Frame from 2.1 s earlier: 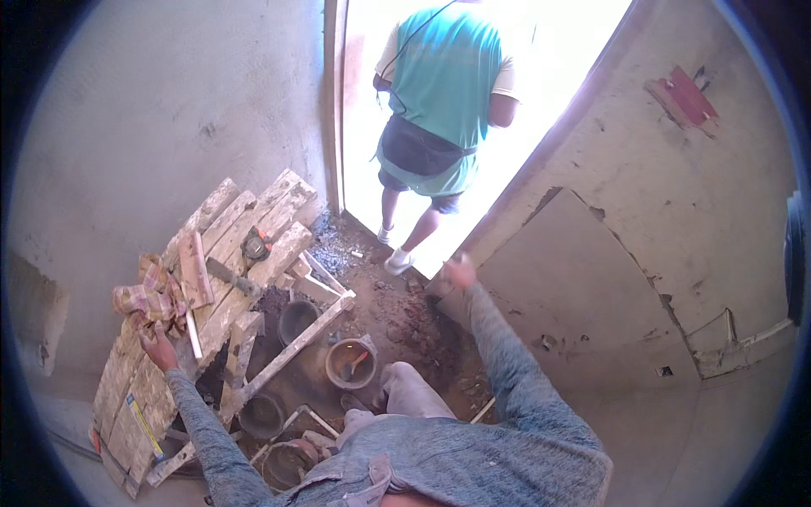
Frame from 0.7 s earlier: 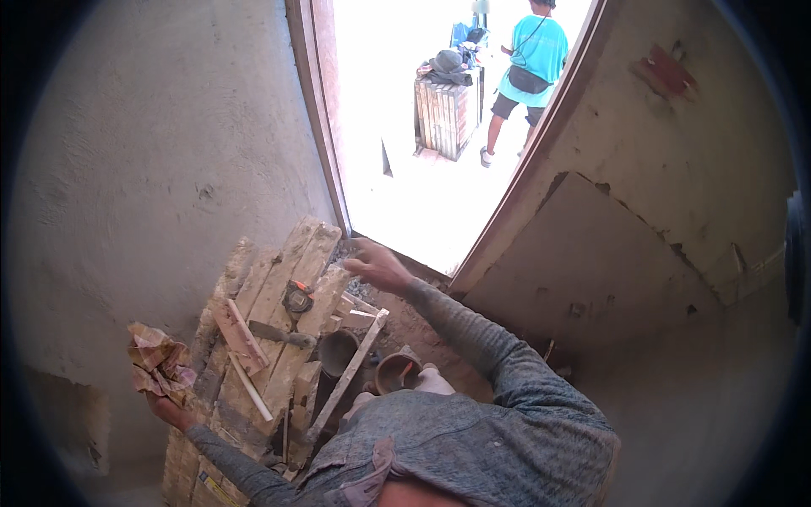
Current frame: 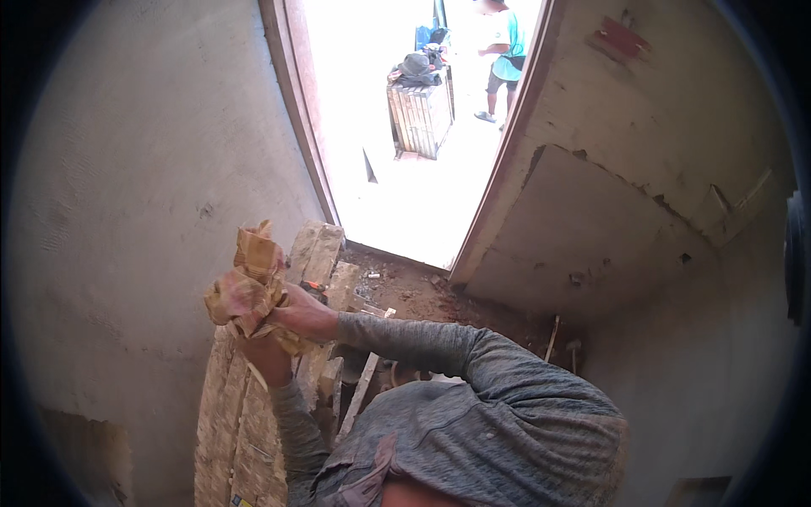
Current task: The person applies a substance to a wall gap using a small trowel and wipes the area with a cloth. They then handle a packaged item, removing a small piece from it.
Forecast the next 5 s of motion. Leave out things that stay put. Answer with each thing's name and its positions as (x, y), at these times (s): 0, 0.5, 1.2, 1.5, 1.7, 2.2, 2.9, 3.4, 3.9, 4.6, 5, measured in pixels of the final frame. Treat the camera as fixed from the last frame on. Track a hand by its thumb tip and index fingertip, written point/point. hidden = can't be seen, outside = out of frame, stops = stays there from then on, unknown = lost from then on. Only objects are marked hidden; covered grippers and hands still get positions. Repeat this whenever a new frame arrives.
pink and yellow checked cloth: (251, 286) (315, 288) (342, 279) (355, 264) (360, 281) (360, 299) (372, 266) (366, 281) (379, 288) (400, 263) (417, 289)
left hand: (271, 313)/(250, 302) (334, 323)/(324, 301) (334, 320)/(331, 313) (343, 307)/(333, 284) (373, 312)/(366, 289) (377, 324)/(370, 305) (358, 303)/(357, 290) (368, 306)/(374, 299) (375, 307)/(373, 305) (400, 307)/(402, 298) (424, 320)/(420, 315)
right hand: (257, 319)/(246, 300) (319, 305)/(312, 293) (356, 295)/(352, 288) (367, 293)/(357, 293) (357, 308)/(349, 304) (360, 319)/(354, 310) (373, 297)/(369, 279) (374, 305)/(369, 295) (388, 305)/(383, 296) (404, 285)/(391, 274) (416, 303)/(411, 293)

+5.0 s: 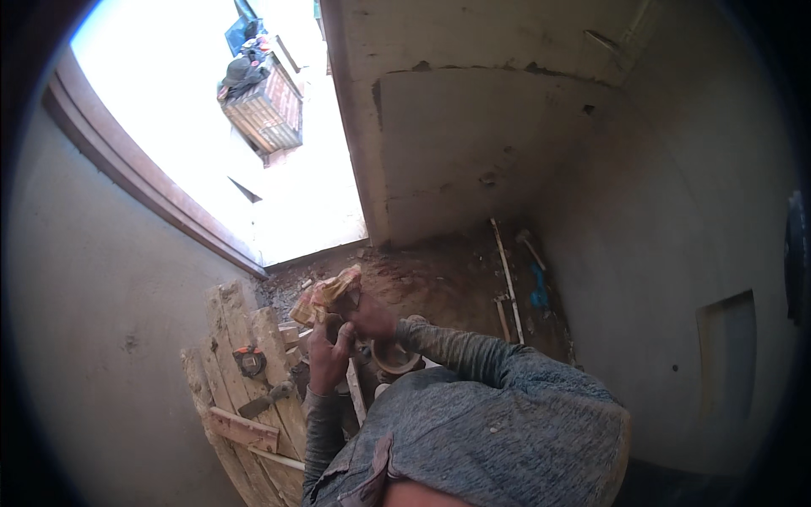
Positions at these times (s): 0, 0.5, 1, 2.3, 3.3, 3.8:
pink and yellow checked cloth: (327, 297) (351, 262) (448, 206) (399, 397) (409, 426) (501, 428)
small narrow trowel (putty knife): (265, 402) (265, 402) (265, 402) (265, 402) (265, 402) (254, 374)
left hand: (349, 323)/(345, 319) (359, 294)/(354, 282) (444, 227)/(437, 212) (408, 401)/(399, 402) (409, 426)/(404, 429) (502, 428)/(504, 432)
right hand: (335, 309)/(327, 301) (365, 319)/(348, 295) (454, 231)/(443, 231) (487, 316)/(489, 315) (291, 399)/(271, 387) (272, 369)/(267, 357)

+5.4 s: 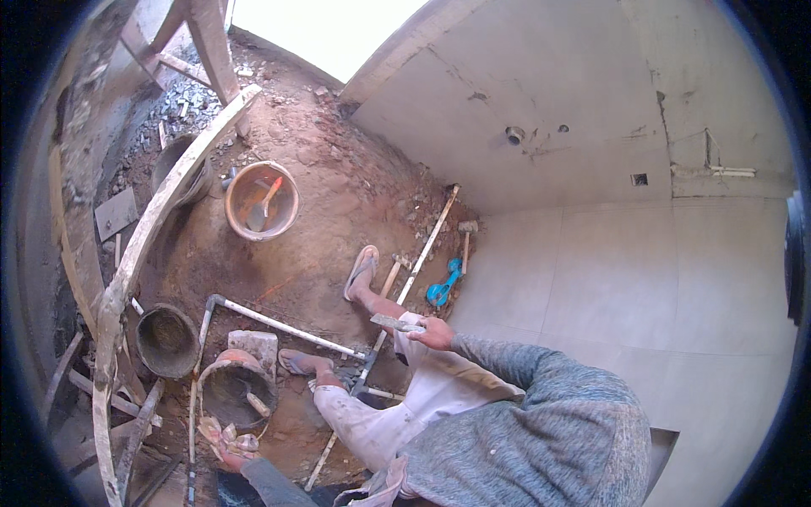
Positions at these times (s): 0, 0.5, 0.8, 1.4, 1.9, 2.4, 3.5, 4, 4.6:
pink and yellow checked cloth: (229, 442) (260, 398) (305, 350) (384, 206) (367, 195) (351, 215) (331, 203) (324, 207) (330, 160)
small narrow trowel (putty knife): (397, 324) (411, 301) (431, 279) (520, 184) (511, 157) (508, 159) (474, 138) (463, 114) (566, 122)
mortar bucket with a trowel inside: (237, 393) (259, 374) (307, 318) (380, 193) stops
left hand: (217, 440)/(216, 430) (243, 400)/(244, 386) (289, 348)/(299, 333) (378, 199)/(379, 195) (372, 189)/(369, 190) (356, 213)/(344, 214) (334, 205)/(325, 204) (328, 211)/(320, 207) (333, 164)/(319, 163)
right hand: (406, 338)/(410, 330) (421, 315)/(422, 311) (439, 291)/(440, 293) (513, 190)/(510, 195) (509, 169)/(502, 170) (504, 163)/(497, 172) (473, 146)/(467, 154) (459, 124)/(453, 128) (564, 135)/(555, 132)

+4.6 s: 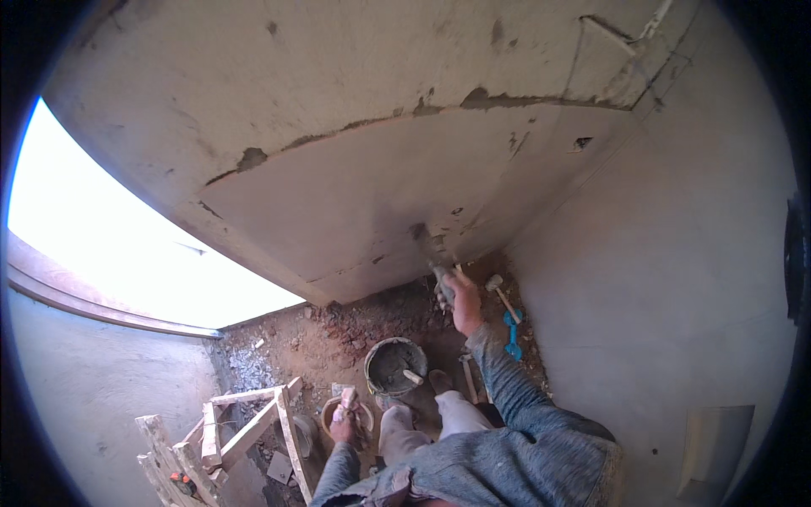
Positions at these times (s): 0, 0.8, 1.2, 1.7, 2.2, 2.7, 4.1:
pink and yellow checked cloth: (348, 407) (301, 372) (256, 308) (231, 277) (232, 278) (254, 318) (274, 324)
small narrow trowel (putty knife): (436, 262) (453, 149) (496, 146) (483, 150) (510, 138) (565, 128) (457, 142)
left hand: (351, 413)/(346, 410) (302, 371)/(302, 369) (249, 305)/(248, 295) (221, 272)/(223, 259) (225, 270)/(229, 262) (254, 314)/(258, 310) (278, 333)/(273, 332)
right hand: (447, 276)/(440, 273) (459, 190)/(468, 163) (502, 183)/(512, 152) (486, 193)/(494, 161) (526, 171)/(543, 137) (573, 143)/(569, 147) (450, 164)/(473, 160)

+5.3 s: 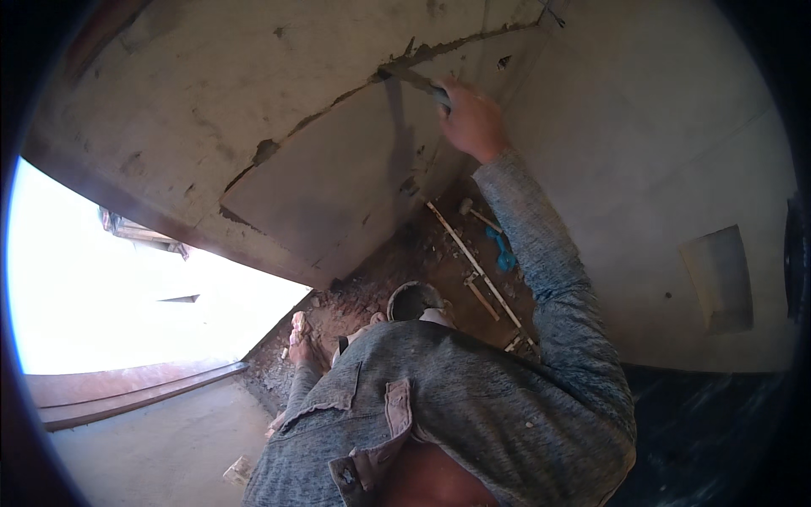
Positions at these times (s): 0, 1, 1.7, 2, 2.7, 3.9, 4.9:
pink and yellow checked cloth: (300, 330) (338, 336) (401, 363) (424, 357) (431, 351) (445, 364) (441, 364)
small narrow trowel (putty knife): (418, 82) (468, 166) (443, 181) (425, 179) (435, 215) (415, 307) (411, 303)
left hand: (307, 334)/(302, 333) (344, 335)/(337, 337) (409, 370)/(397, 365) (433, 360)/(420, 359) (439, 354)/(426, 356) (451, 377)/(436, 371) (446, 377)/(432, 372)
right hand: (443, 110)/(437, 85) (482, 182)/(488, 168) (445, 190)/(448, 184) (430, 189)/(436, 182) (437, 221)/(439, 215) (416, 308)/(421, 310) (418, 305)/(416, 307)

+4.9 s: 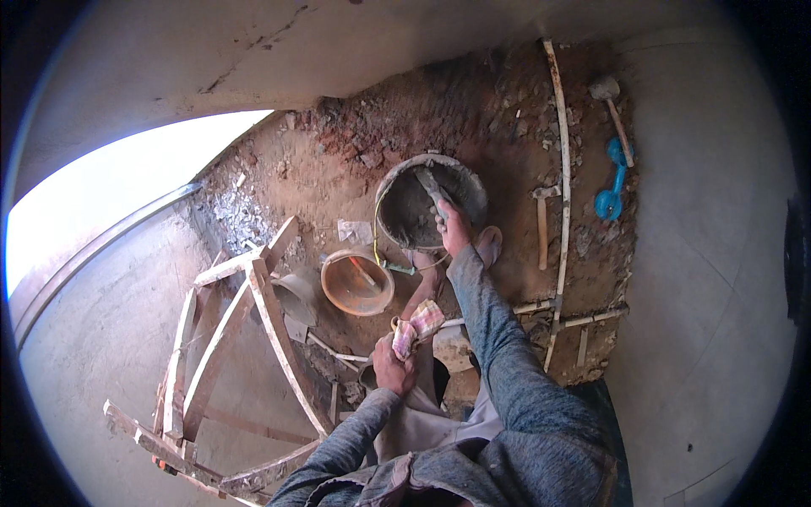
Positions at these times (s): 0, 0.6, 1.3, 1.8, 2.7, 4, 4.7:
pink and yellow checked cloth: (417, 328) (401, 248) (462, 184) (446, 208) (219, 141) (208, 141) (210, 142)
small narrow trowel (putty knife): (432, 190) (463, 214) (569, 238) (669, 251) hidden hidden hidden
left hand: (412, 354)/(397, 334) (392, 257)/(400, 250) (451, 182)/(451, 174) (439, 215)/(436, 201) (213, 163)/(222, 152) (204, 161)/(214, 156) (196, 160)/(208, 164)
right hand: (441, 201)/(438, 200) (488, 228)/(478, 230) (592, 275)/(576, 269) (687, 309)/(665, 282) unknown

